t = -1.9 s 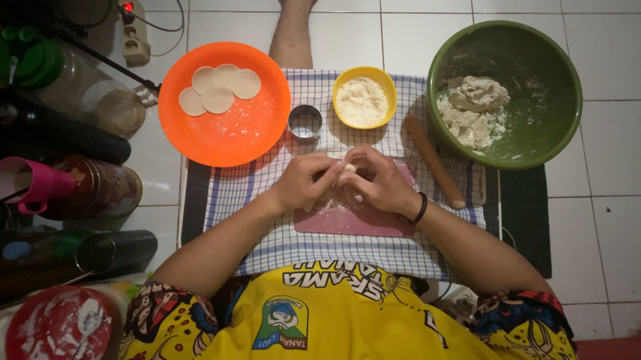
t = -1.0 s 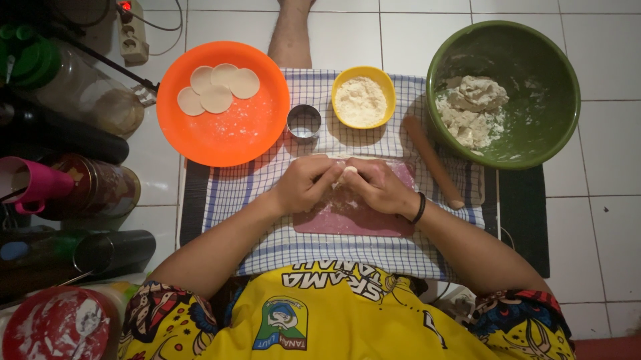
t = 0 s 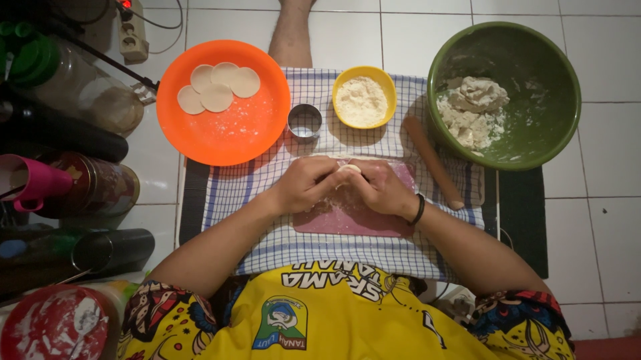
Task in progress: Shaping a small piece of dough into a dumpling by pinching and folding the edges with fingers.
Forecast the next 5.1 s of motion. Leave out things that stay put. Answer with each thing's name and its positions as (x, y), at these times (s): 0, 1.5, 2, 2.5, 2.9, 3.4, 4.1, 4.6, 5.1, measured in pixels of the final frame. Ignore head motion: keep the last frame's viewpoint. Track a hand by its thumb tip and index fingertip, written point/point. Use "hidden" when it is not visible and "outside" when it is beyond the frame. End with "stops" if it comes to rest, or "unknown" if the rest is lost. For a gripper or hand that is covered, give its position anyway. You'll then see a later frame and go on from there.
right hand: (346, 170)/(352, 185) (339, 181)/(347, 188) (333, 186)/(342, 187) (336, 186)/(347, 191) (334, 186)/(345, 192) (332, 191)/(347, 194) (333, 191)/(345, 194) (338, 182)/(349, 192) (332, 185)/(344, 189)

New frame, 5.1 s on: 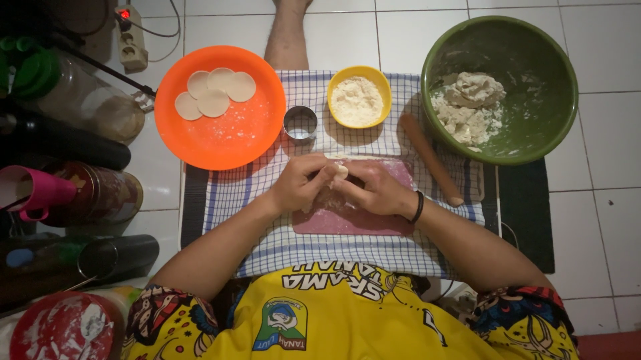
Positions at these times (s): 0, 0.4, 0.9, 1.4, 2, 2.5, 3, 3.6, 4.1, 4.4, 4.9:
right hand: (330, 185)/(343, 189) (332, 185)/(345, 189) (342, 173)/(346, 183) (338, 174)/(344, 184) (334, 181)/(347, 194) (335, 182)/(350, 194) (335, 183)/(344, 191) (333, 185)/(341, 187) (339, 179)/(343, 187) (335, 185)/(340, 186) (334, 186)/(346, 191)

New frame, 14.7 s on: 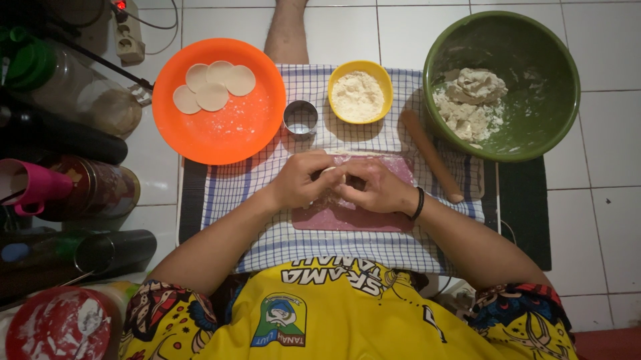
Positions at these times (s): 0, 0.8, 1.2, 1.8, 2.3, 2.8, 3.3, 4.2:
left hand: (343, 172)/(333, 182) (340, 169)/(331, 185) (339, 163)/(326, 184) (338, 164)/(324, 186) (339, 163)/(320, 187) (333, 160)/(321, 182) (340, 164)/(341, 161) (341, 168)/(342, 164)
right hand: (334, 188)/(339, 186) (337, 184)/(343, 185) (332, 186)/(344, 187) (330, 190)/(347, 193) (333, 185)/(345, 189) (337, 179)/(344, 186) (335, 174)/(341, 182) (331, 180)/(342, 187)

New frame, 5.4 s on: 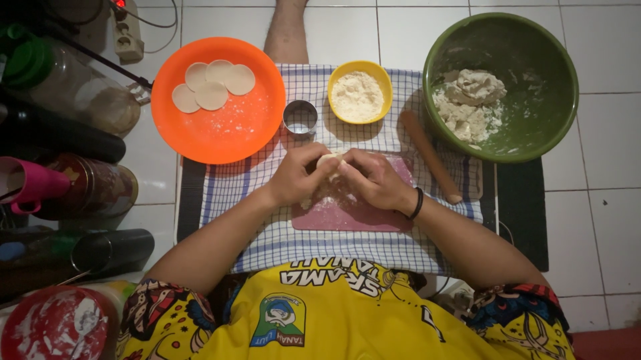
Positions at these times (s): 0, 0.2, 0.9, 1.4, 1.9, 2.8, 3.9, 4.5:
small piece of dough: (330, 162) (329, 162) (331, 169) (334, 168) (335, 175) (336, 173) (337, 178) (337, 179)
left hand: (338, 162)/(332, 168) (338, 162)/(331, 173) (340, 167)/(332, 181) (339, 166)/(333, 183) (339, 168)/(334, 180) (339, 164)/(330, 182) (340, 166)/(339, 170) (340, 167)/(338, 171)
right hand: (341, 166)/(337, 171) (342, 165)/(337, 170) (337, 173)/(343, 181) (333, 177)/(340, 182) (335, 182)/(342, 186) (331, 179)/(342, 186) (332, 182)/(349, 190) (331, 183)/(346, 190)

